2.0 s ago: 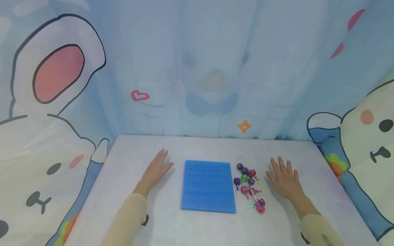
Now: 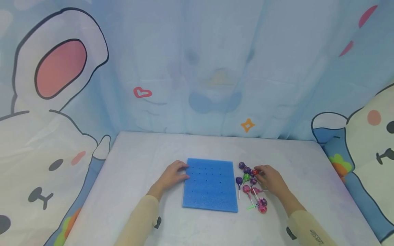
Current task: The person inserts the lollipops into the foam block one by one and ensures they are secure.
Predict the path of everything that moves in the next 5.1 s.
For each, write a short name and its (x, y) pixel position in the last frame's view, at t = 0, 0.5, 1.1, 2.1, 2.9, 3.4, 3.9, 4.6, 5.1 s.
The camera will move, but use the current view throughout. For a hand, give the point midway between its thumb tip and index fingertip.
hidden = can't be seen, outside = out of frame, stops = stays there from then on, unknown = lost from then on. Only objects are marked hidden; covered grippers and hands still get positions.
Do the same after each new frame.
red lollipop: (255, 172) (252, 160) (240, 157) (210, 153) (195, 157) stops
right hand: (264, 170) (262, 158) (250, 156) (220, 153) (205, 156) (204, 159) (203, 159) (205, 157) (214, 157)

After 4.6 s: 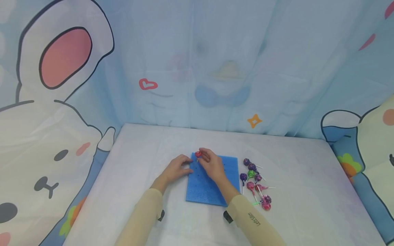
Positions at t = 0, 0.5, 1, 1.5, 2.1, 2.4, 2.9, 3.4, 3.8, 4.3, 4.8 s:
dark purple lollipop: (247, 162) (247, 162) hidden hidden (247, 161) (247, 161) (246, 160) (242, 148) (228, 149) (215, 150) (209, 151)
right hand: (209, 153) (219, 153) (239, 152) (255, 155) (255, 159) (254, 159) (254, 159) (251, 147) (238, 146) (225, 148) (220, 149)

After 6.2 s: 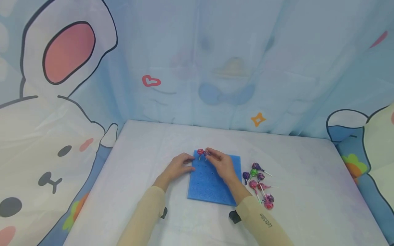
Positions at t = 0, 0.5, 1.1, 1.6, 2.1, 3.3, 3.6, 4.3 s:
right hand: (217, 151) (217, 151) (218, 150) (229, 147) (251, 148) (275, 161) (278, 167) (282, 177)

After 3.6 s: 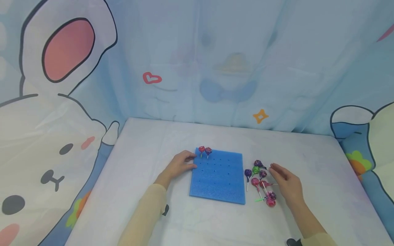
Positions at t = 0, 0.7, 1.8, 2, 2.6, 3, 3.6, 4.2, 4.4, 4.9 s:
purple and pink lollipop with green stick: (272, 196) (272, 196) (272, 196) (272, 195) (272, 195) (271, 193) (270, 190) (271, 172) (265, 164) (247, 152)
right hand: (281, 164) (285, 175) (281, 188) (280, 189) (281, 189) (280, 189) (279, 188) (280, 170) (274, 163) (256, 149)

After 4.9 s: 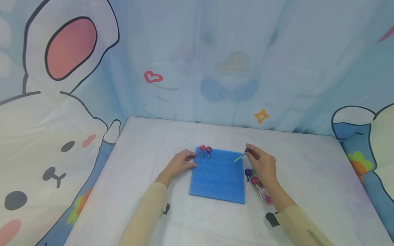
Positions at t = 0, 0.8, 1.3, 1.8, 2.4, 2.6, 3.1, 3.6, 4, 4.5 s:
purple and pink lollipop with green stick: (247, 151) (239, 149) (234, 149) stops
right hand: (256, 149) (246, 146) (241, 147) (242, 148) (239, 149) (240, 149) (243, 147) (256, 150) (268, 157) (276, 167)

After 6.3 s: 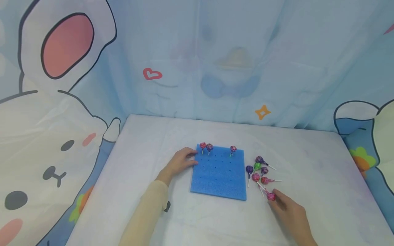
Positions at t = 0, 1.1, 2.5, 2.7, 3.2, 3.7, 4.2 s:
pink lollipop with white stick: (271, 196) (270, 192) (248, 168) (239, 162) (224, 151) (220, 151) (218, 154)
right hand: (279, 193) (278, 190) (260, 165) (251, 160) (235, 150) (231, 149) (228, 152)

